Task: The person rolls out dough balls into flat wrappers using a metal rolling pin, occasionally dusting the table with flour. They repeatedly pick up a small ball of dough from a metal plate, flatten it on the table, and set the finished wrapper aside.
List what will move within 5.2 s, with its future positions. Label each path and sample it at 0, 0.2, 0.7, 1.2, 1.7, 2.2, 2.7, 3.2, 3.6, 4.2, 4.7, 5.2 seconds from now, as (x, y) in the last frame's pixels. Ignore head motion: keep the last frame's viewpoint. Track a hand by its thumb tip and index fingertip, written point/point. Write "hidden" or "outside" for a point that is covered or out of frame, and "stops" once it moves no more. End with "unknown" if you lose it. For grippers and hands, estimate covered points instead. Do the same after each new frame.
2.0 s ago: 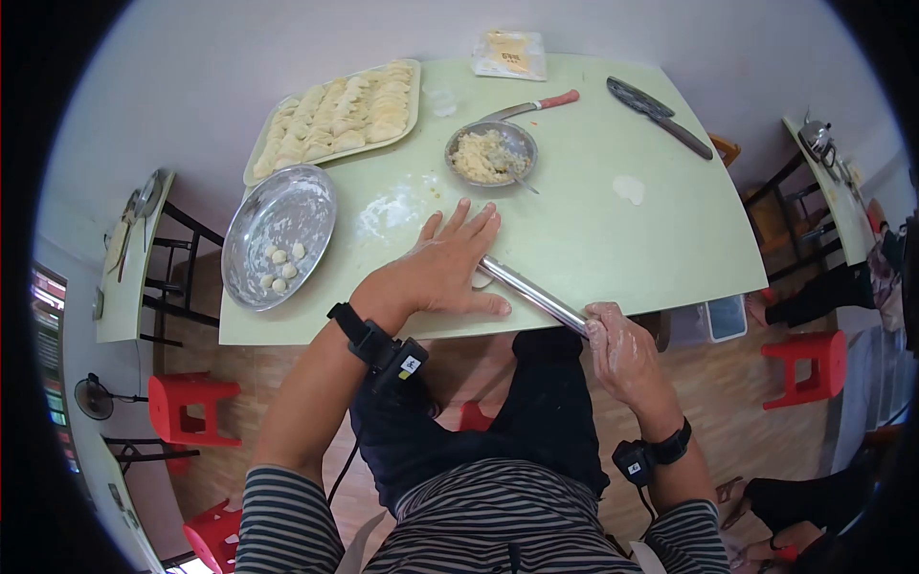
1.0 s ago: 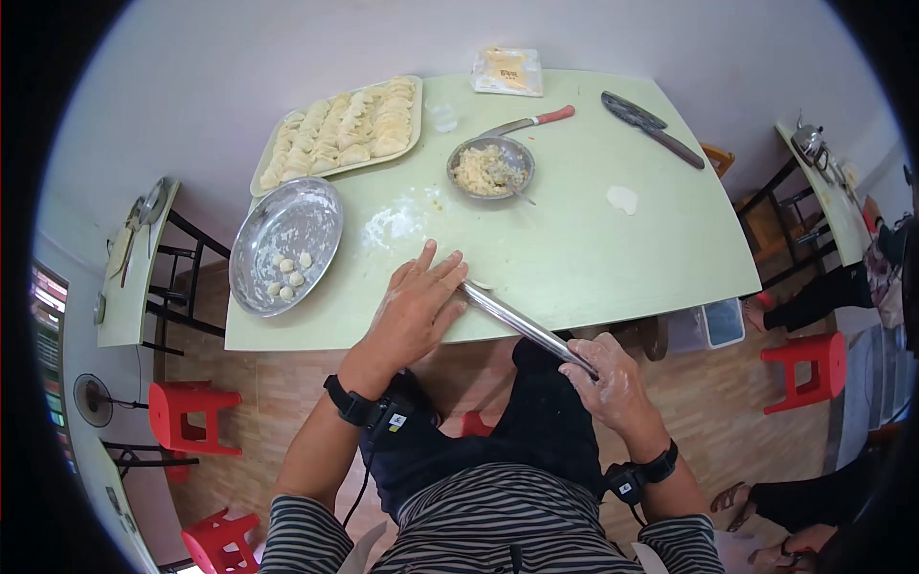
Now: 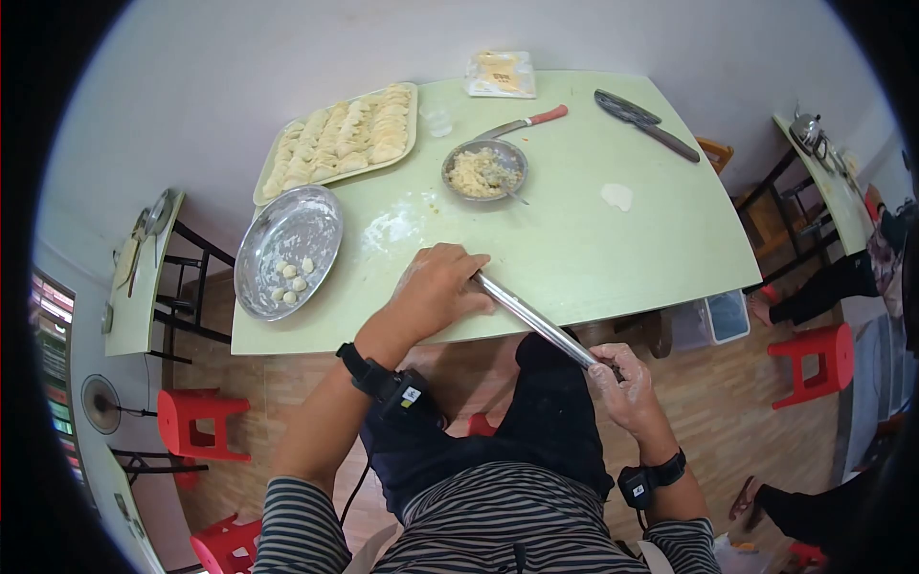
metal rolling pin: (543, 326) (547, 317) (525, 319) (541, 300) (535, 310) (516, 328) (534, 311) (539, 306) (548, 312) (551, 316) (553, 320) (565, 315)
flat dough wrapper: (480, 288) (481, 289) (475, 284) (475, 284) (475, 284) (475, 284) (475, 284) (470, 287) (396, 243) (400, 230) (416, 228) (434, 226)
left hand: (485, 305)/(487, 260) (474, 298)/(462, 257) (460, 320)/(462, 270) (485, 299)/(483, 239) (470, 318)/(472, 263) (452, 341)/(454, 296) (437, 310)/(435, 254) (467, 288)/(462, 265) (404, 233)/(400, 238) (396, 223)/(383, 223) (388, 217)/(387, 219) (426, 227)/(423, 230)
right hand: (593, 367)/(592, 354) (598, 363)/(597, 351) (577, 357)/(577, 340) (599, 316)/(602, 313) (583, 339)/(589, 329) (565, 371)/(568, 362) (573, 362)/(579, 348) (573, 362)/(579, 346) (578, 364)/(588, 349) (580, 370)/(590, 354) (583, 375)/(593, 360) (594, 371)/(604, 357)

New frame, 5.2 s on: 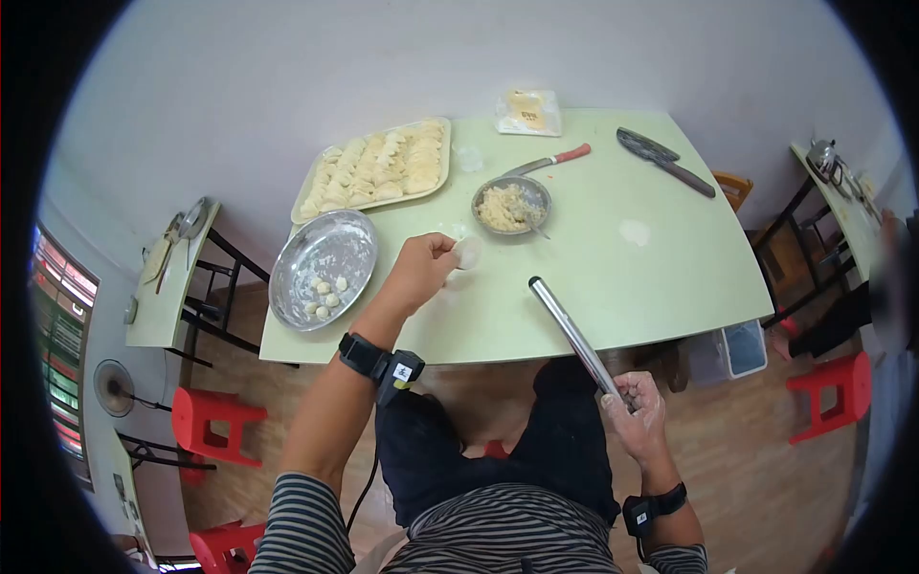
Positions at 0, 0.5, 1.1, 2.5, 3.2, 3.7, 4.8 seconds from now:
metal rolling pin: (580, 343) (586, 337) (550, 339) (596, 330) (593, 334) (553, 334) (551, 323)
flat dough wrapper: (462, 255) (506, 308) (506, 308) (506, 307) (510, 294) (502, 312) (502, 312)
left hand: (455, 256)/(452, 258) (472, 301)/(464, 291) (500, 341)/(497, 284) (512, 291)/(508, 285) (500, 283)/(496, 281) (476, 327)/(474, 288) (495, 332)/(494, 281)
right hand: (605, 397)/(615, 384) (612, 393)/(621, 381) (586, 374)/(592, 358) (626, 376)/(634, 375) (623, 380)/(630, 379) (591, 370)/(601, 368) (596, 354)/(600, 332)

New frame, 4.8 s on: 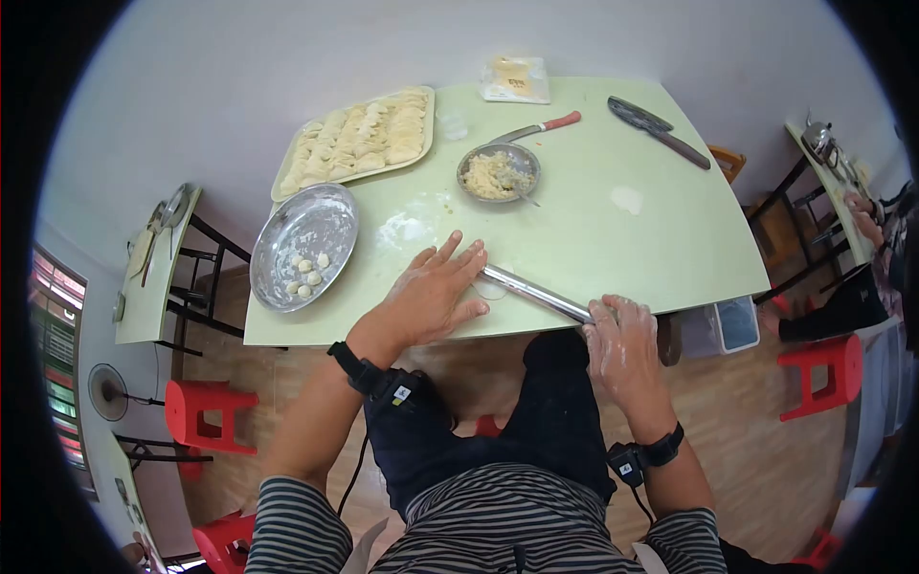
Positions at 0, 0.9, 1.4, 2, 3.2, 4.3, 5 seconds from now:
metal rolling pin: (543, 296) (519, 338) (547, 305) (525, 324) (532, 321) (589, 293) (597, 299)
left hand: (484, 306)/(482, 252) (466, 324)/(466, 286) (448, 303)/(441, 253) (470, 297)/(479, 263) (468, 316)/(467, 265) (474, 313)/(478, 289) (471, 309)/(477, 302)
right hand: (591, 328)/(595, 305) (563, 396)/(543, 378) (587, 369)/(585, 347) (556, 382)/(548, 347) (571, 355)/(577, 334) (622, 335)/(635, 329) (629, 348)/(634, 347)

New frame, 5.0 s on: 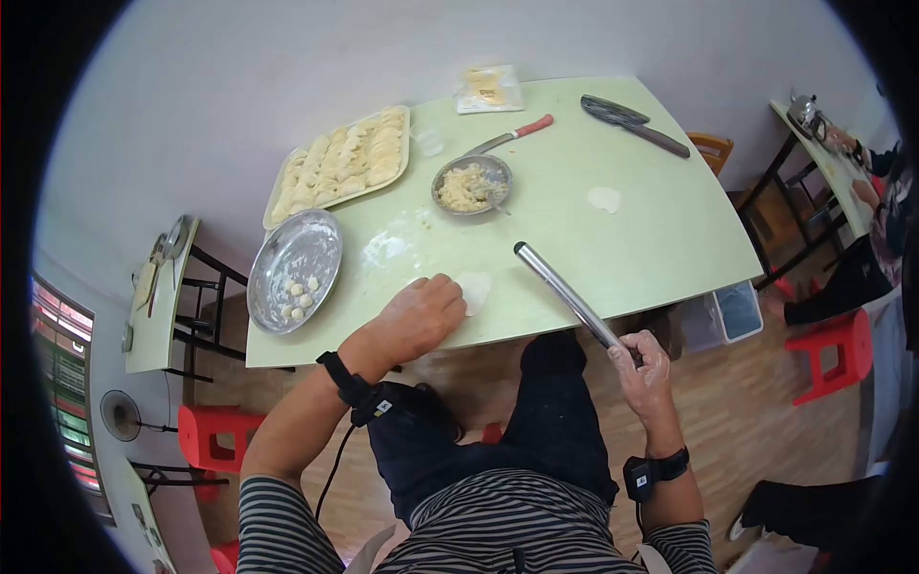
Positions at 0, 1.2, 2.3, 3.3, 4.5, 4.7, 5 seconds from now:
metal rolling pin: (576, 301) (674, 307) (631, 296) stops
flat dough wrapper: (471, 291) (593, 226) stops
small dough piece: (313, 283) (313, 283) hidden hidden hidden hidden (398, 242)
left hand: (450, 321)/(456, 313) (556, 231)/(548, 209) (320, 283)/(315, 283) (375, 270)/(375, 276) (396, 244)/(397, 241) stops
right hand: (612, 348)/(618, 347) (684, 360)/(680, 363) (654, 348)/(648, 359) stops

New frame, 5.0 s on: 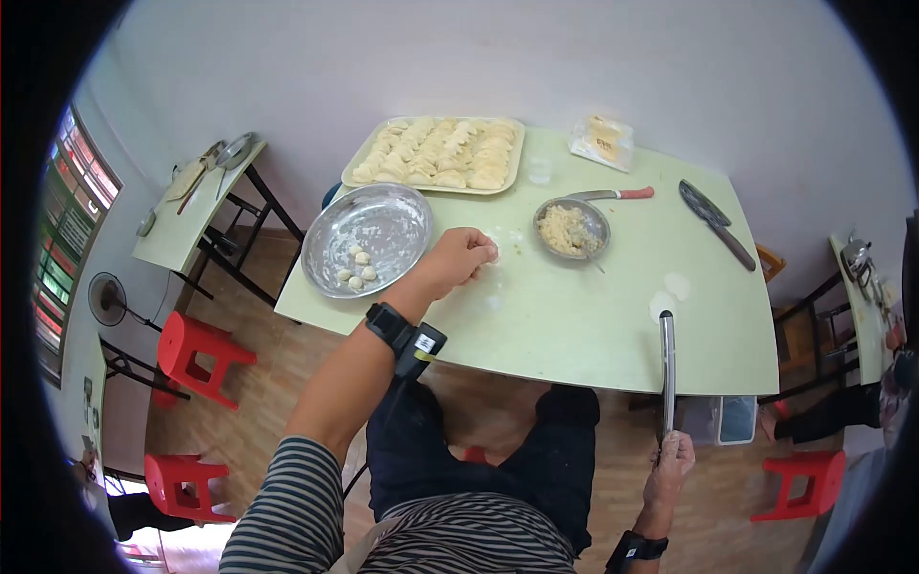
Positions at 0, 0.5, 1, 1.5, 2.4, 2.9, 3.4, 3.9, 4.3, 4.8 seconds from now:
metal rolling pin: (669, 379) (664, 378) (662, 380) (665, 382) (614, 372) (596, 379) (599, 386) (618, 358) (614, 365) (590, 389)
small dough piece: (490, 255) (491, 276) hidden hidden (574, 341) (574, 341) (574, 341) (574, 341) (574, 341) (559, 353)
left hand: (490, 256)/(486, 257) (498, 270)/(500, 270) (496, 305)/(503, 299) (552, 336)/(560, 330) (554, 323)/(572, 295) (548, 336)/(559, 324) (549, 366)/(562, 324) (582, 373)/(588, 293) (560, 391)/(575, 306) (535, 402)/(551, 334)
right hand: (673, 432)/(664, 440) (669, 430)/(661, 440) (664, 432)/(658, 440) (668, 437)/(661, 442) (633, 422)/(638, 424) (615, 425)/(627, 416) (615, 431)/(626, 419) (656, 386)/(675, 378) (641, 399)/(654, 390) (622, 436)/(624, 421)

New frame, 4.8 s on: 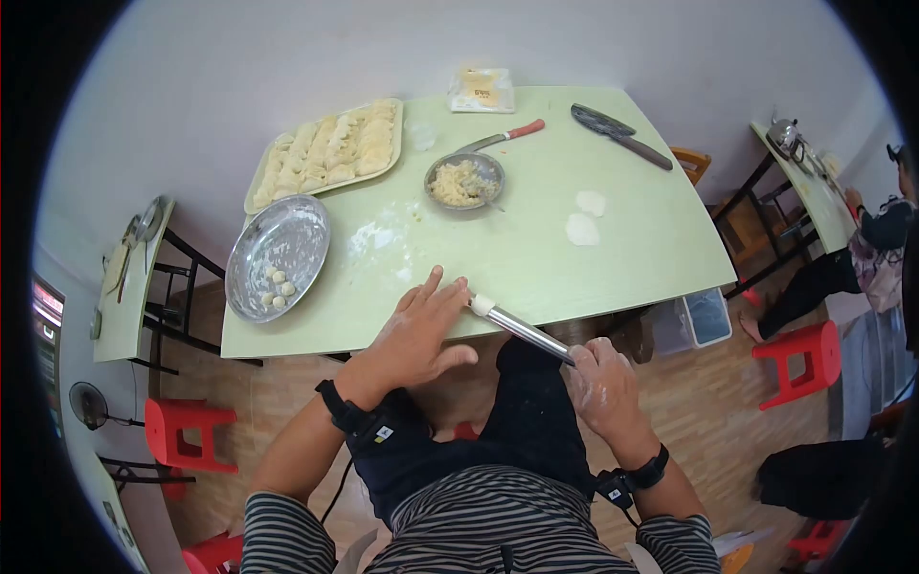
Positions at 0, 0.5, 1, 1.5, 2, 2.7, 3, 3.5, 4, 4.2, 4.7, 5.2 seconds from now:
metal rolling pin: (524, 330) (528, 332) (563, 312) (521, 317) (528, 285) (518, 305) (513, 319) (531, 307) (533, 288) (519, 311) (509, 279) (515, 288)
left hand: (474, 360)/(466, 287) (478, 291)/(481, 283) (468, 290)/(459, 278) (465, 337)/(461, 280) (499, 304)/(469, 238) (483, 361)/(457, 275) (475, 372)/(451, 301) (498, 346)/(477, 261) (493, 303)/(476, 247) (475, 351)/(454, 281) (491, 336)/(441, 261) (485, 343)/(454, 266)
right hand: (577, 368)/(573, 352) (584, 355)/(582, 341) (605, 361)/(610, 343) (569, 349)/(568, 329) (579, 302)/(585, 264) (574, 327)/(572, 306) (571, 347)/(563, 335) (578, 341)/(580, 310) (581, 307)/(589, 284) (575, 325)/(581, 308) (566, 271)/(562, 252) (566, 292)/(568, 281)

